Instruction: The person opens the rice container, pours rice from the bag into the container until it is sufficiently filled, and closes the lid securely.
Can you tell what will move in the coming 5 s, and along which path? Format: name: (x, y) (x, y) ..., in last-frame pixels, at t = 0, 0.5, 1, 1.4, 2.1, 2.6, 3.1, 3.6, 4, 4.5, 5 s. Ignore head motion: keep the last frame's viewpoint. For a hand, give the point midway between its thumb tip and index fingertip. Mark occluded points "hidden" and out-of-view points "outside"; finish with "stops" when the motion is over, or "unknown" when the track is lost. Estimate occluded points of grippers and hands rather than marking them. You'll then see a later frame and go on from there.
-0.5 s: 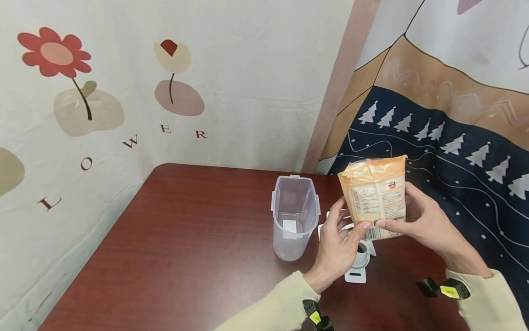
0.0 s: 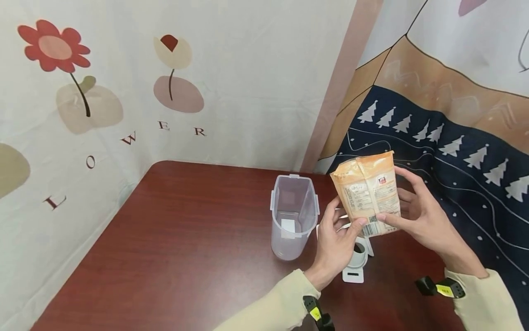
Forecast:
orange and cream rice bag: (369, 194) (365, 192) (363, 192) (361, 193) (359, 193) (358, 192) (357, 192) (355, 191) stops
right hand: (381, 194) (376, 191) (374, 191) (370, 192) (367, 190) (364, 188) (361, 187) (359, 186) stops

